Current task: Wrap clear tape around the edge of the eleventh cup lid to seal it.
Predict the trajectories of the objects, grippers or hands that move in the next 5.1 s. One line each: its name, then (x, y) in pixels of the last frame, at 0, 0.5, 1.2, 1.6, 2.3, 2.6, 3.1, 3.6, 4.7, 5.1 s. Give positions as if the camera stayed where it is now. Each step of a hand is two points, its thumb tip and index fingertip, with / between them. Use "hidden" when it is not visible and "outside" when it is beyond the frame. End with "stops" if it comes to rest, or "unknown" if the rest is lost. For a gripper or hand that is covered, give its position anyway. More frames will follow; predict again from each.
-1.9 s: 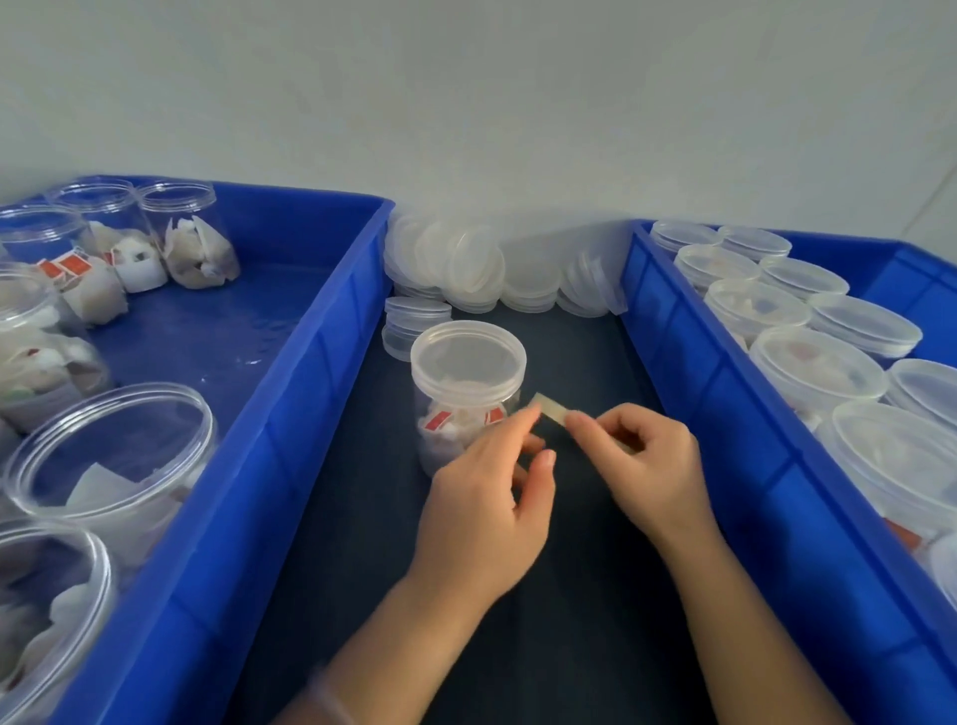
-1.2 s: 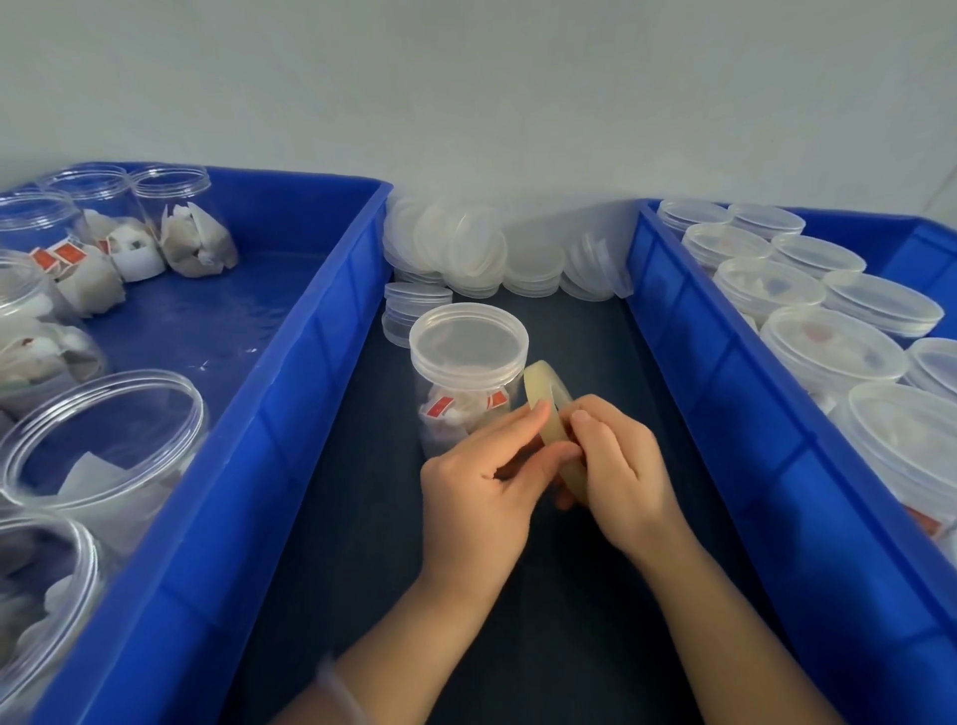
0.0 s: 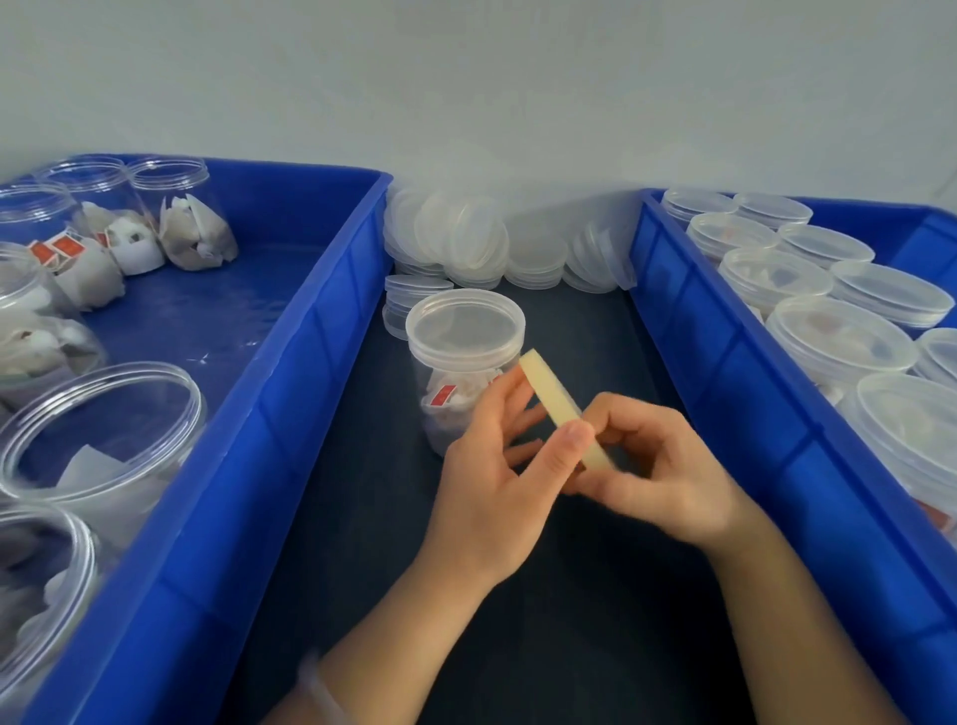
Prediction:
roll of clear tape: (564, 414) (557, 412) (605, 410) (595, 406) (596, 409) (573, 403) (578, 420) (584, 427) (589, 435) (590, 440)
left hand: (590, 430)/(546, 364) (594, 474)/(552, 351) (612, 477)/(599, 414) (623, 467)/(575, 384) (596, 483)/(589, 439) (581, 440)/(582, 355) (596, 470)/(594, 360) (564, 442)/(563, 423) (552, 432)/(558, 406) (551, 440)/(556, 438)
right hand: (569, 477)/(569, 459) (558, 500)/(517, 464) (597, 391)/(565, 383) (602, 398)/(564, 368) (626, 345)/(568, 359) (562, 399)/(534, 381) (591, 366)/(534, 401) (564, 440)/(565, 399) (567, 426)/(561, 382) (570, 440)/(554, 372)

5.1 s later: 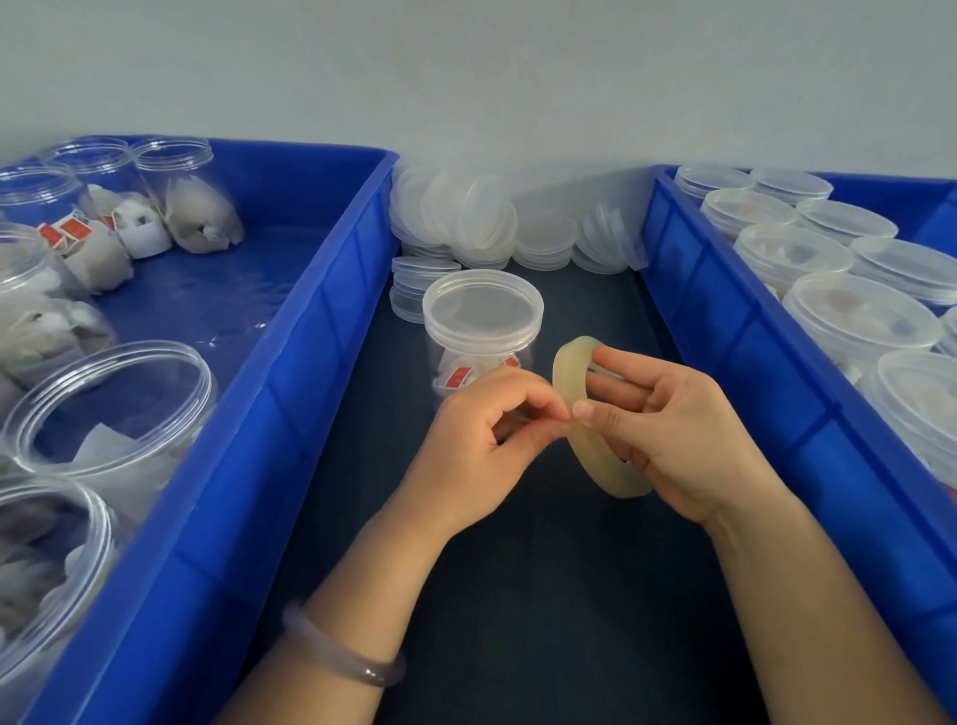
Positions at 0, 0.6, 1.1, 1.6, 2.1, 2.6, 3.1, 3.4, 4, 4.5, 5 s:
roll of clear tape: (601, 419) (599, 423) (607, 442) (608, 450) (610, 449) (612, 429) (607, 426) (614, 430) (620, 425) (602, 433) (589, 485)
left hand: (562, 419)/(567, 417) (565, 419)/(570, 399) (548, 410)/(555, 403) (554, 428)/(555, 415) (547, 413)/(553, 412) (557, 418)/(558, 414) (541, 397)/(550, 378) (553, 410)/(557, 402) (564, 406)/(572, 372) (522, 372)/(523, 382) (547, 366)/(562, 372)
right hand: (582, 418)/(566, 350) (593, 420)/(572, 349) (584, 453)/(561, 370) (582, 453)/(560, 385) (574, 450)/(561, 382) (584, 433)/(574, 350) (578, 422)/(570, 349) (574, 429)/(576, 365) (593, 427)/(580, 346) (583, 441)/(565, 356) (572, 424)/(546, 387)

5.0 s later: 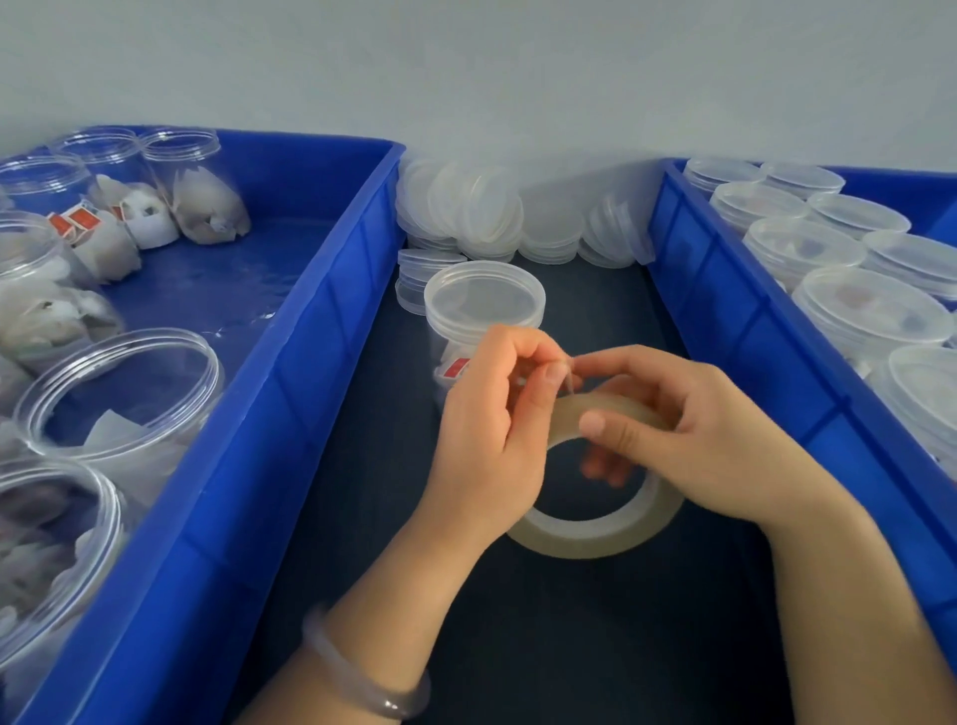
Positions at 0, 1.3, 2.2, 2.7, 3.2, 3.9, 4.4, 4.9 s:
roll of clear tape: (595, 475) hidden hidden hidden (613, 390) (645, 384) (648, 402) (578, 379)
lidded clear cup of tea bags: (481, 338) (489, 348) (468, 388) (482, 409) (483, 385) (488, 413) (495, 437) (462, 381)
left hand: (554, 357)/(569, 363) (572, 381)/(467, 281) (478, 322)/(445, 302) (481, 332)/(468, 303) (468, 310)/(483, 291) (484, 315)/(509, 332) (468, 347)/(543, 354) (498, 318)/(450, 284)
right hand: (579, 414)/(553, 377) (523, 332)/(528, 337) (536, 319)/(520, 312) (540, 336)/(520, 292) (523, 353)/(495, 316) (564, 342)/(527, 315) (541, 356)/(496, 349) (479, 371)/(477, 316)

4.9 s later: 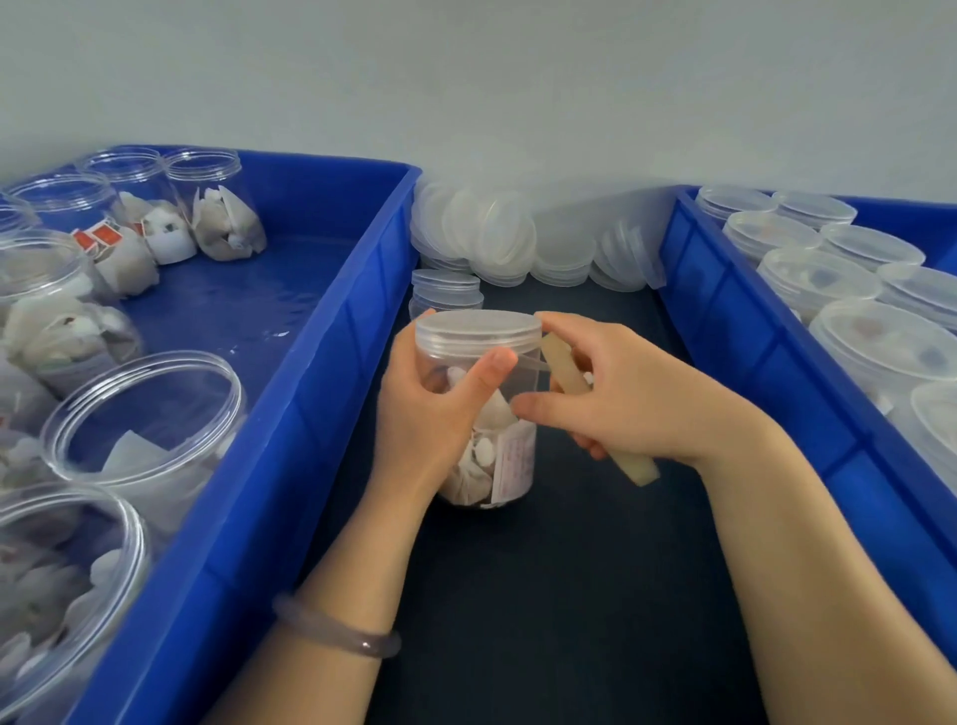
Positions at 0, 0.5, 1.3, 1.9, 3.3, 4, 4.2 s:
roll of clear tape: (598, 410) (659, 413) (618, 408) (652, 404) (637, 401) (645, 412) (647, 400)
lidded clear cup of tea bags: (481, 410) (497, 432) (495, 419) (494, 439) (487, 437) (514, 445) (513, 411)
left hand: (519, 348)/(468, 311) (513, 363)/(505, 351) (507, 354)/(485, 326) (489, 341)/(508, 345) (504, 365)/(493, 339) (528, 386)/(504, 340) (529, 358)/(470, 298)
right hand: (499, 400)/(495, 343) (563, 371)/(526, 369) (517, 447)/(506, 329) (555, 371)/(540, 332) (557, 387)/(532, 351) (555, 416)/(520, 356) (543, 401)/(528, 337)

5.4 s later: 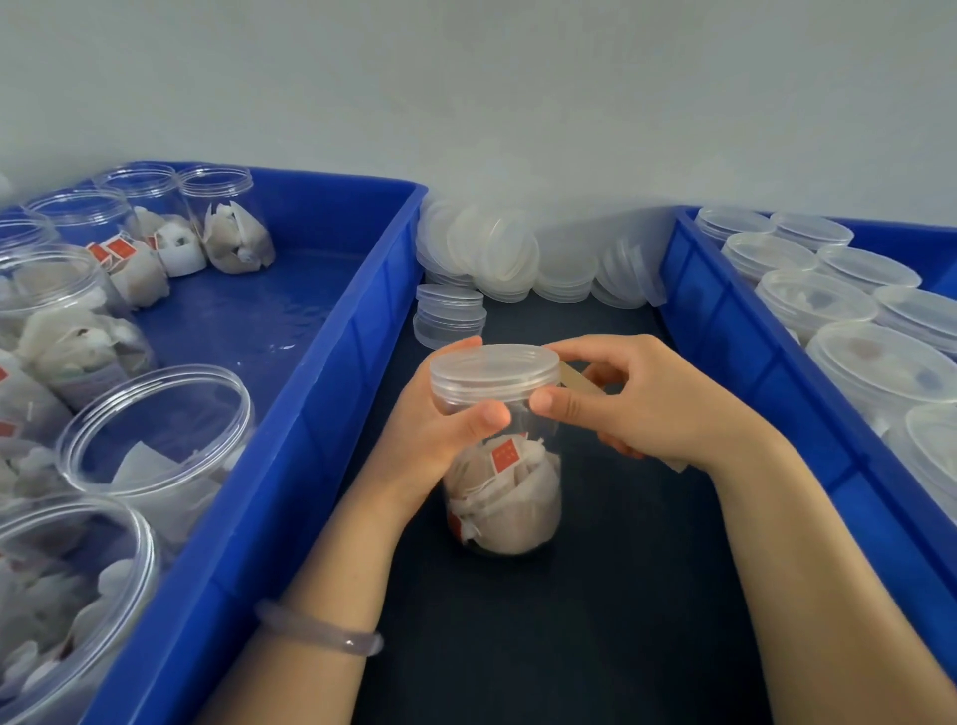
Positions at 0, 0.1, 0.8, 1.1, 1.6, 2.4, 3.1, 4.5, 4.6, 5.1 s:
roll of clear tape: (616, 411) (613, 408) (602, 393) (638, 412) (623, 401) (663, 385) (679, 412) (650, 422) (629, 418) (607, 419)
lidded clear cup of tea bags: (501, 448) (496, 438) (498, 442) (514, 434) (512, 409) (503, 415) (506, 411) (505, 391) stops
left hand: (529, 419)/(486, 337) (531, 403)/(455, 313) (534, 390)/(475, 316) (556, 406)/(487, 311) (573, 425)/(510, 283) (567, 344)/(559, 358) (583, 359)/(562, 358) (620, 330)/(576, 311) (582, 238)/(553, 235) (475, 319)/(499, 316)
right hand: (533, 392)/(504, 355) (521, 390)/(498, 359) (547, 388)/(510, 330) (554, 403)/(529, 352) (563, 408)/(540, 328) (566, 392)/(557, 343) (593, 396)/(583, 387) (564, 431)/(593, 376) (557, 431)/(593, 389) (542, 376)/(570, 323)

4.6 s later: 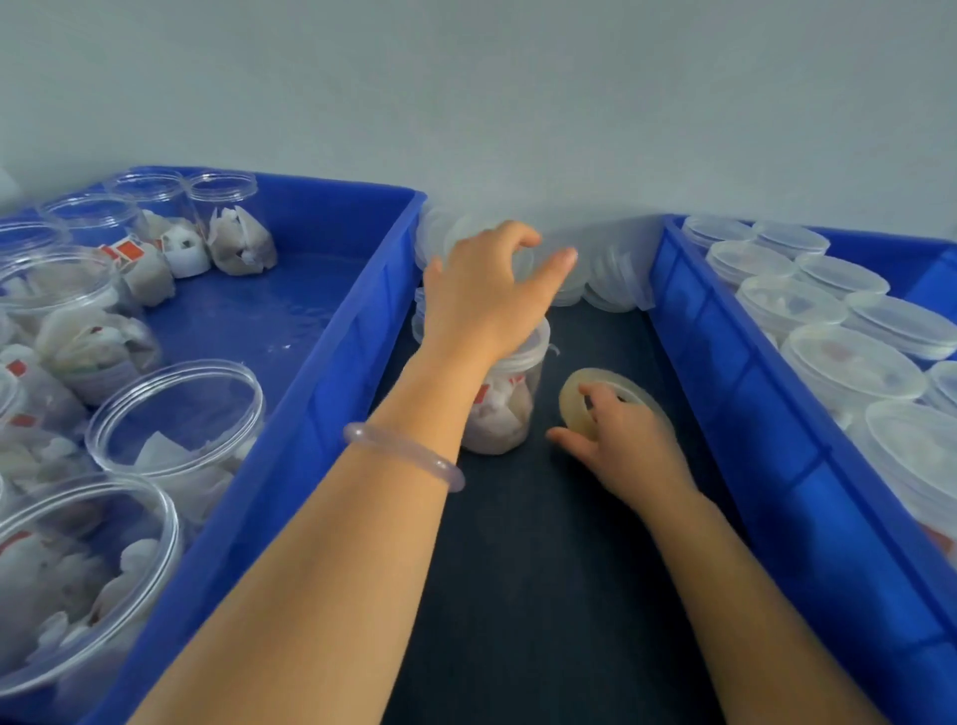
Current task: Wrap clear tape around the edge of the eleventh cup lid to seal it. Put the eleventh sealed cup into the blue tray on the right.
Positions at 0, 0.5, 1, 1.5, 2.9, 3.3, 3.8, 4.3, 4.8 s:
lidded clear cup of tea bags: (501, 384) (502, 383) (503, 384) (503, 383) outside outside outside outside hidden
left hand: (570, 246)/(545, 242) (471, 320)/(493, 317) (470, 321)/(496, 321) (468, 317)/(504, 320) outside outside outside (565, 222)/(579, 229) (158, 254)/(176, 249)
right hand: (548, 426)/(583, 388) (534, 373)/(560, 325) (558, 369)/(551, 356) (551, 356)/(553, 358) outside outside outside (580, 249)/(570, 237) (180, 268)/(176, 267)

